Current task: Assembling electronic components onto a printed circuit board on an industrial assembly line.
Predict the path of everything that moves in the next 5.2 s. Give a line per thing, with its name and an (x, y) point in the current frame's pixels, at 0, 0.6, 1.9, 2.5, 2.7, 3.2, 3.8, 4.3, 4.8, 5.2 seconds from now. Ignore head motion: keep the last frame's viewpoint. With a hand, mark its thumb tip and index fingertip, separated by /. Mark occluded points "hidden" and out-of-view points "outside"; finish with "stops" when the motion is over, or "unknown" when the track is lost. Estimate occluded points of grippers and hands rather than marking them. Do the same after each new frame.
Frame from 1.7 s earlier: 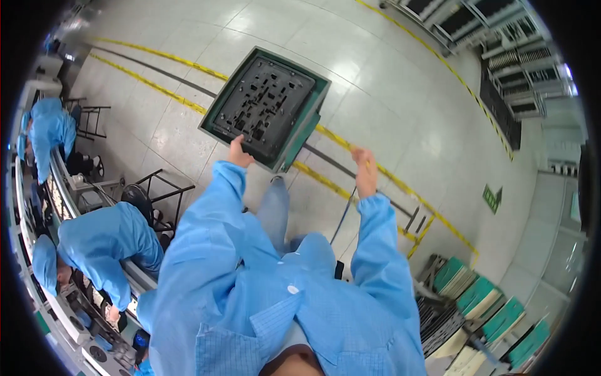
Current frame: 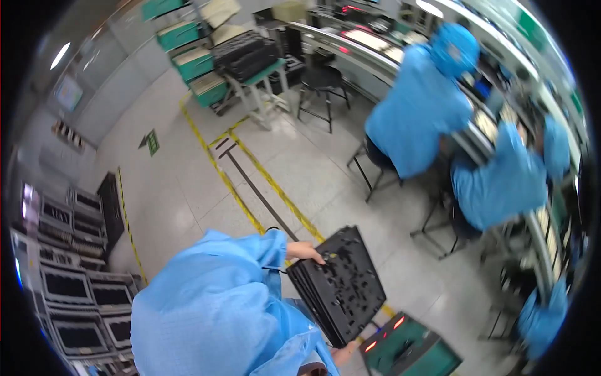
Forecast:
stack of black carrier trays: (338, 285) (263, 74) (273, 28) hidden hidden hidden hidden hidden hidden hidden
left hand: (339, 271)/(333, 271) (228, 75)/(230, 82) (337, 41)/(333, 40) (332, 42)/(329, 40) (334, 41)/(331, 37) (341, 38)/(341, 33) (339, 35)/(338, 33) (338, 31)/(337, 34) stops
right hand: (368, 350)/(365, 343) (308, 62)/(304, 66) (426, 79)/(422, 81) (438, 116)/(439, 116) (396, 118)/(396, 119) (372, 100)/(373, 101) (365, 76)/(366, 77) (362, 73)/(363, 74) (359, 70)/(360, 70) (372, 77)/(374, 77)

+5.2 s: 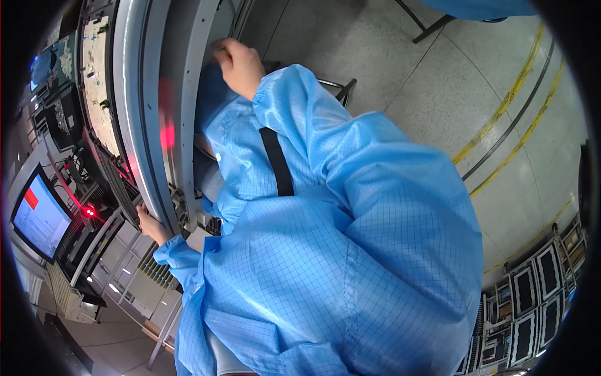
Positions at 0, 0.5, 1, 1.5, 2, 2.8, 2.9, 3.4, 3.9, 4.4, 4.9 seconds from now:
black carrier tray with cream circuit board: (100, 85) (100, 85) (100, 85) (100, 85) (105, 87) (125, 97) stops
left hand: (137, 208)/(148, 201) (141, 207)/(151, 197) (152, 195)/(149, 187) (133, 166)/(112, 159) (138, 173)/(117, 157) (127, 167)/(119, 158) (117, 157)/(110, 148) (120, 108)/(113, 84) (122, 85)/(118, 73) (116, 82)/(114, 76) (114, 87)/(110, 77)
right hand: (219, 53)/(216, 50) (228, 10)/(229, 8) (257, 10)/outside outside (108, 9)/(100, 11) (132, 46)/(125, 44) (131, 41)/(123, 39) (119, 32)/(114, 33) (126, 40)/(120, 43) (125, 46)/(121, 49) (123, 48)/(119, 50)

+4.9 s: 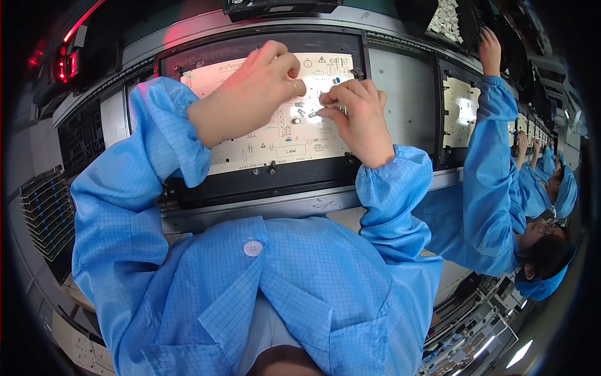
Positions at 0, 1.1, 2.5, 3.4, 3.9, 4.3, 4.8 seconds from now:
left hand: (277, 95)/(294, 87) (213, 110)/(223, 98) (318, 100)/(312, 104) (322, 104)/(308, 113) (312, 83)/(294, 95) (305, 109)/(301, 102) (314, 101)/(314, 96)
right hand: (329, 106)/(328, 100) (346, 115)/(348, 110) (368, 113)/(366, 109) (371, 110)/(372, 103) (344, 106)/(356, 85) (345, 107)/(353, 87) (340, 129)/(342, 123)

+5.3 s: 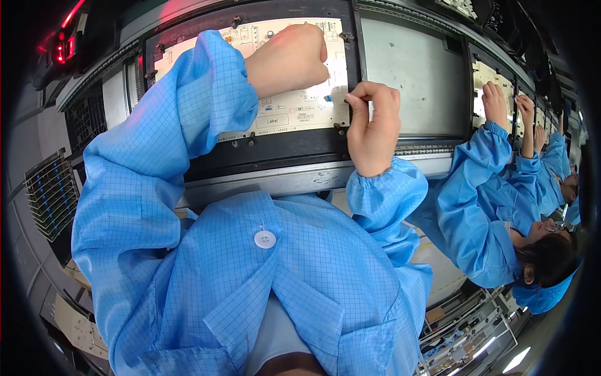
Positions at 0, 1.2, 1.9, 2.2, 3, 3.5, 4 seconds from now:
black carrier tray with cream circuit board: (251, 80) (251, 80) (256, 79) (268, 82) (283, 65) (295, 69) (295, 69)
left hand: (313, 68)/(316, 59) (308, 45)/(307, 44) (143, 80)/(153, 71) (134, 119)/(141, 105) (173, 117)/(185, 95) (169, 116)/(182, 86) (114, 316)/(111, 328)
right hand: (352, 97)/(354, 91) (356, 76)/(366, 64) (328, 57)/(326, 50) (323, 36)/(318, 34) (355, 129)/(365, 105) (444, 150)/(455, 141) (118, 204)/(113, 192)

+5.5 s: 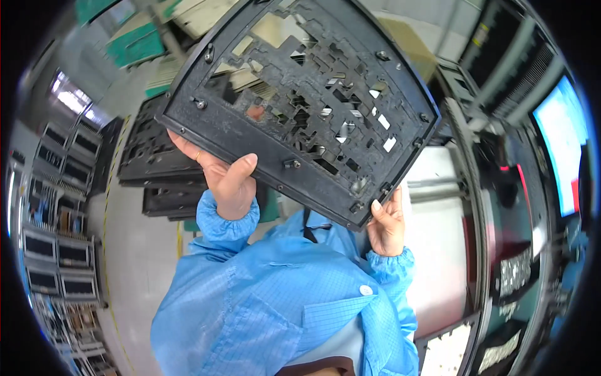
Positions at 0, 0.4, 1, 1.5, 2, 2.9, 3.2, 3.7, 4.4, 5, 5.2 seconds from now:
black carrier tray with cutouts: (302, 99) (482, 153) (501, 259) (492, 252) (443, 235) stops
cream circuit board with green underside: hidden hidden hidden hidden hidden (364, 41) (367, 42) (369, 48) (435, 83) (488, 249) (478, 240)
left hand: (248, 157)/(169, 116) (480, 154)/(507, 18) unknown
right hand: (373, 202)/(387, 172) (405, 222)/(419, 208) (516, 305)/(540, 302) (511, 346)/(513, 329) (450, 306)/(442, 298) (422, 346)/(421, 344) (392, 350)/(392, 347) (336, 362)/(337, 360) (443, 137)/(458, 128) (479, 297)/(486, 286) (481, 295)/(489, 286)

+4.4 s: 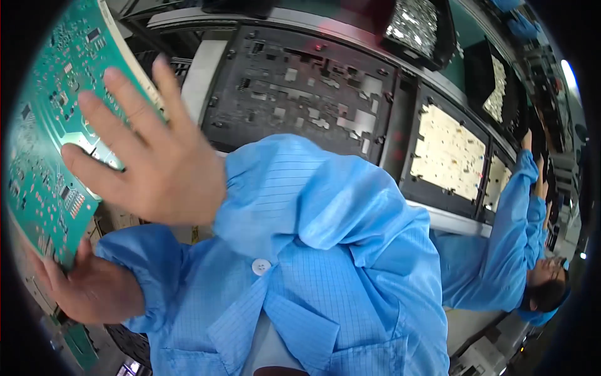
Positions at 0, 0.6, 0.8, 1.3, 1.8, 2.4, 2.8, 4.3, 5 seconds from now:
cream circuit board with green underside: (66, 122) (352, 72) (327, 78) (325, 80) (325, 95) (321, 103) (314, 106) (300, 111) (300, 111)
left hand: (56, 269)/(32, 254) (221, 10)/outside (244, 20)/(254, 13) (264, 18)/(256, 19) (284, 42)/(286, 34) (286, 75)/(310, 45) (292, 123)/(316, 81) (231, 57)/(237, 44) (238, 59)/(239, 55)
right hand: (99, 173)/(77, 156) (422, 112)/(411, 89) (420, 101)/(414, 76) (411, 89)/(419, 55) (403, 97)/(405, 76) (413, 100)/(414, 80) (402, 114)/(400, 103) (357, 65)/(374, 62) (325, 62)/(336, 64)

